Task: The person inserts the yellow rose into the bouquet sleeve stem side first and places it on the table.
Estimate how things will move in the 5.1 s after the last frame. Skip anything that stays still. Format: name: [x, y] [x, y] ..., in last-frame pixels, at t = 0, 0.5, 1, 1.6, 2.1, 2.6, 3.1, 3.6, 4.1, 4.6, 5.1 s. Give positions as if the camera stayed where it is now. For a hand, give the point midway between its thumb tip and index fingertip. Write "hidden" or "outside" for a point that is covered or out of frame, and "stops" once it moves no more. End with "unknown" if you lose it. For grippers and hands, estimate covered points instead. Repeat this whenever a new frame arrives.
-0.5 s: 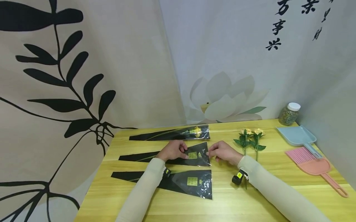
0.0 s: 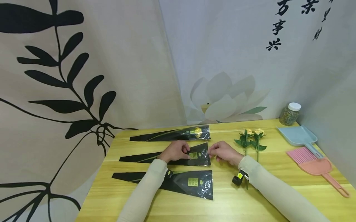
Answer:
left hand: [187, 154] [199, 152] [201, 151] [202, 150] [202, 151] [200, 151] stops
right hand: [205, 153] [205, 152] [205, 154] [200, 154] [204, 152] [206, 151] [209, 149] [219, 147] [233, 147] [240, 153] [239, 157]

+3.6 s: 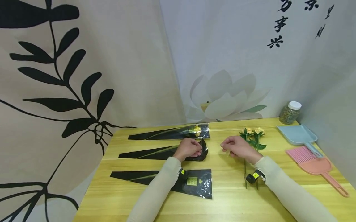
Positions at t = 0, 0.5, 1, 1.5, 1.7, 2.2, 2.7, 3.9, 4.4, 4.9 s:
yellow rose with stem: [245, 136] [245, 136] [245, 136] [244, 142] [244, 141] [239, 137] [228, 132] [226, 122] [226, 123] [228, 125]
right hand: [218, 146] [233, 146] [240, 152] [238, 156] [238, 154] [232, 148] [224, 142] [216, 131] stops

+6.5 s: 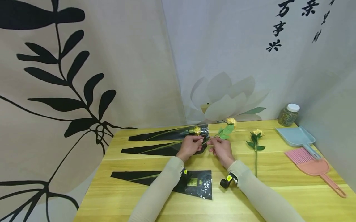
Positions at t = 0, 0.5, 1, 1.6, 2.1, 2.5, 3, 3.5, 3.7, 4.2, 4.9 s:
yellow rose with stem: [222, 131] [222, 131] [222, 132] [216, 136] [215, 136] [216, 135] [215, 137] [214, 138] [213, 139] [210, 140] [208, 140]

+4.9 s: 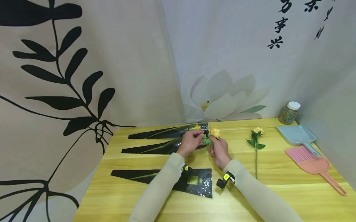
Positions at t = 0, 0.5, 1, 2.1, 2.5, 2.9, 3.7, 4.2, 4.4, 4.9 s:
yellow rose with stem: [209, 139] [207, 138] [207, 136] [207, 139] [206, 139] [205, 141] [202, 145] hidden hidden hidden
right hand: [206, 137] [204, 136] [201, 138] [208, 134] [205, 137] [204, 139] [200, 142] [200, 144] [200, 144] [204, 140]

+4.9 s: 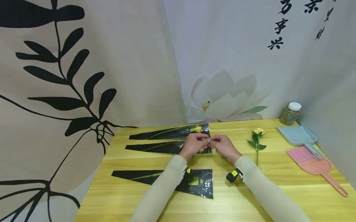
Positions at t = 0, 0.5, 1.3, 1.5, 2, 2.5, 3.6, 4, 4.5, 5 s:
left hand: [206, 138] [200, 137] [195, 143] [195, 143] [194, 144] [192, 155] [188, 176] stops
right hand: [205, 141] [206, 139] [205, 141] [206, 141] [208, 142] [210, 152] [206, 170] [205, 171] [212, 175] [211, 172]

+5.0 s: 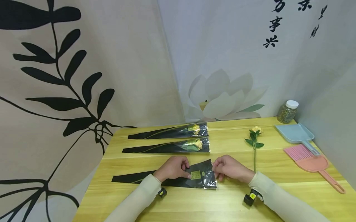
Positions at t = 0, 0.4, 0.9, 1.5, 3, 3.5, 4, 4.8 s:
black plastic bouquet sleeve: [175, 180] [174, 180] [173, 180] [165, 173] stops
left hand: [186, 173] [186, 172] [189, 171] [200, 168] stops
right hand: [209, 170] [208, 170] [207, 170] [205, 170] [202, 169] [204, 167] [206, 165] [233, 150]

